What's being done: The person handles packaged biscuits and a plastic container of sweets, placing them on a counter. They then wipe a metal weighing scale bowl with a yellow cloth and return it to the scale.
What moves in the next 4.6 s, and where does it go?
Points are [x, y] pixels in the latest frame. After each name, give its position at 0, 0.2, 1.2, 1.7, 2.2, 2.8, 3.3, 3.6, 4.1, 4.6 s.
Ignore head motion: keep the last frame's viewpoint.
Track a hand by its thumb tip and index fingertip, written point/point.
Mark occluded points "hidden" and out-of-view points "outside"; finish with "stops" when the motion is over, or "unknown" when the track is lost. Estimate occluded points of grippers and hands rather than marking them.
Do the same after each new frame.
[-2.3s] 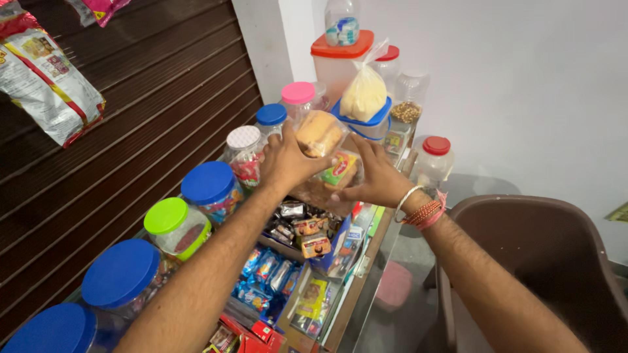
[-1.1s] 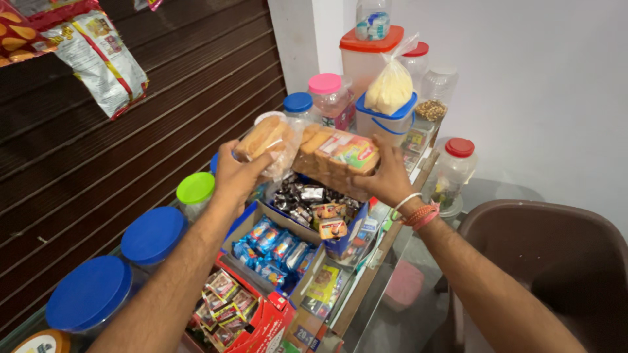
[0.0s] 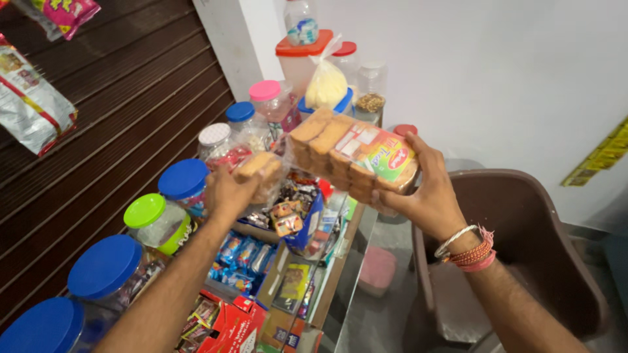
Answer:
large rusk pack with colourful label: [353, 155] [359, 171] outside outside outside outside outside outside outside outside
left hand: [261, 175]/[227, 164] [256, 150]/[260, 155] outside outside outside outside outside outside outside outside
right hand: [377, 197]/[411, 136] [389, 220]/[424, 150] outside unknown

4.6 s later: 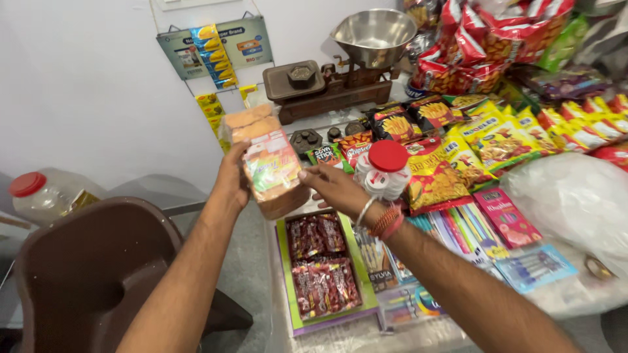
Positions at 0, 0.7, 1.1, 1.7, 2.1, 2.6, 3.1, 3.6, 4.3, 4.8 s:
large rusk pack with colourful label: [265, 160] [287, 164] [288, 165] [291, 170] [293, 167] [293, 163] [291, 161] [292, 158] [294, 162] [296, 164]
left hand: [247, 141]/[262, 140] [276, 157]/[271, 156] [276, 163]/[272, 160] [278, 167]/[278, 163] [285, 174]/[268, 169] [274, 154]/[269, 152] [268, 157]/[262, 157] [270, 154]/[272, 151] [291, 137]/[282, 140] [281, 146]/[273, 144]
right hand: [304, 175]/[304, 177] [302, 185]/[316, 181] [302, 190]/[315, 185] [309, 190]/[320, 182] [303, 186]/[320, 168] [296, 199]/[308, 153] [297, 199]/[307, 157] [299, 199]/[310, 160] [298, 196]/[315, 163] [318, 191]/[313, 173]

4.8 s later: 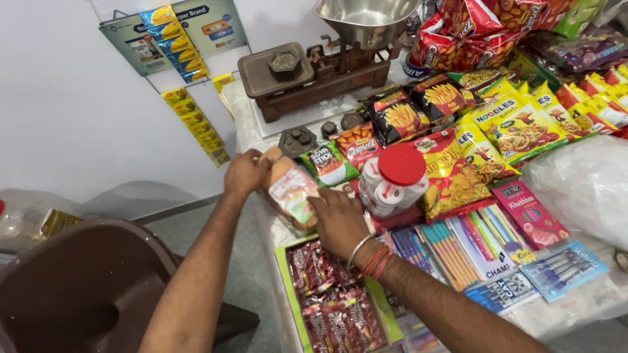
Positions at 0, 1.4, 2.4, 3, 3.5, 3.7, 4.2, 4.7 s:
large rusk pack with colourful label: [290, 189] [296, 204] stops
left hand: [270, 160]/[260, 156] outside outside unknown
right hand: [321, 218]/[312, 198] outside unknown

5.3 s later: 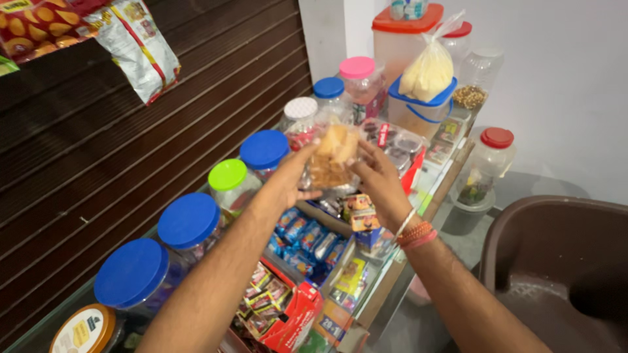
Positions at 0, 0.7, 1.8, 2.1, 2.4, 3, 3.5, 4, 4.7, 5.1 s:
small clear bag of rusks: [333, 157] [335, 221] outside outside outside outside hidden hidden hidden hidden
left hand: [315, 143]/[321, 152] [287, 210]/[339, 198] outside outside outside outside unknown
right hand: [350, 164]/[353, 140] [400, 278]/[427, 196] outside outside outside unknown

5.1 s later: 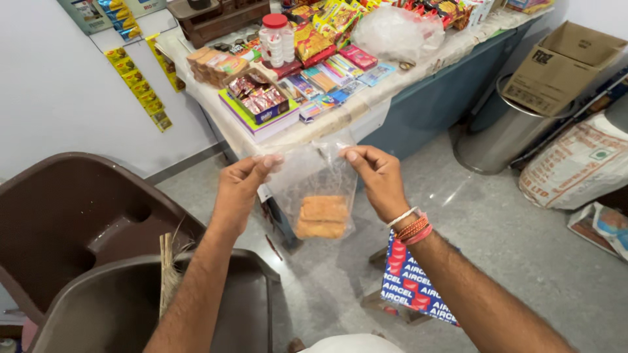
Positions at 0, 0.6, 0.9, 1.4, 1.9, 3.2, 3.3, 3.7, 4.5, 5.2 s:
small clear bag of rusks: [321, 211] [359, 187] [342, 206] [342, 205] [348, 201] [344, 214] [347, 216] [342, 215] [330, 236] [342, 241]
left hand: [268, 162]/[278, 161] [313, 184]/[311, 170] [308, 158]/[311, 161] [305, 151]/[302, 153] [326, 170]/[328, 171] [309, 168]/[310, 156] [317, 189]/[308, 162] [310, 181]/[301, 180] [304, 186]/[301, 181] [318, 187]/[317, 193]
right hand: [351, 155]/[343, 156] [364, 137]/[353, 147] [378, 136]/[366, 145] [364, 163]/[350, 168] [384, 139]/[359, 149] [365, 174]/[358, 154] [363, 188]/[357, 153] [362, 182]/[363, 180] [353, 192]/[348, 195] [338, 192]/[328, 192]

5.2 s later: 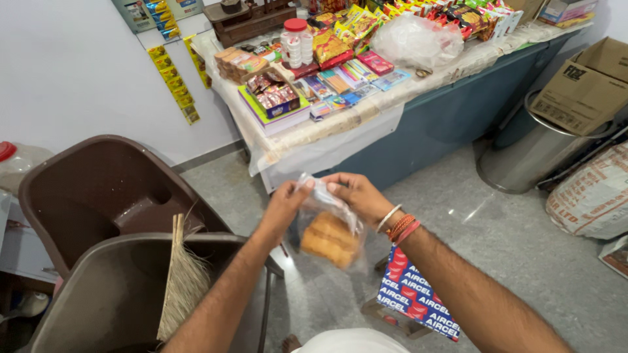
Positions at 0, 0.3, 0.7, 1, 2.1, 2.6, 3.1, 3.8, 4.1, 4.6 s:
small clear bag of rusks: [330, 235] [339, 238] [331, 242] [324, 237] [285, 144] [282, 84] [256, 42] [235, 46] [233, 53] [234, 54]
left hand: [310, 181]/[311, 188] [318, 195]/[329, 203] [314, 193]/[319, 200] [308, 188]/[310, 201] [266, 154]/[285, 151] [259, 82]/[282, 94] [220, 27]/[244, 46] [224, 39]/[216, 51] [225, 49]/[216, 60] [232, 50]/[215, 62]
right hand: [330, 187]/[321, 187] [338, 185]/[331, 181] [341, 205]/[334, 205] [329, 235]/[326, 206] [296, 137]/[297, 139] [300, 68]/[299, 79] [276, 30]/[272, 40] [252, 41]/[251, 46] [254, 54]/[260, 53] [255, 59]/[257, 59]

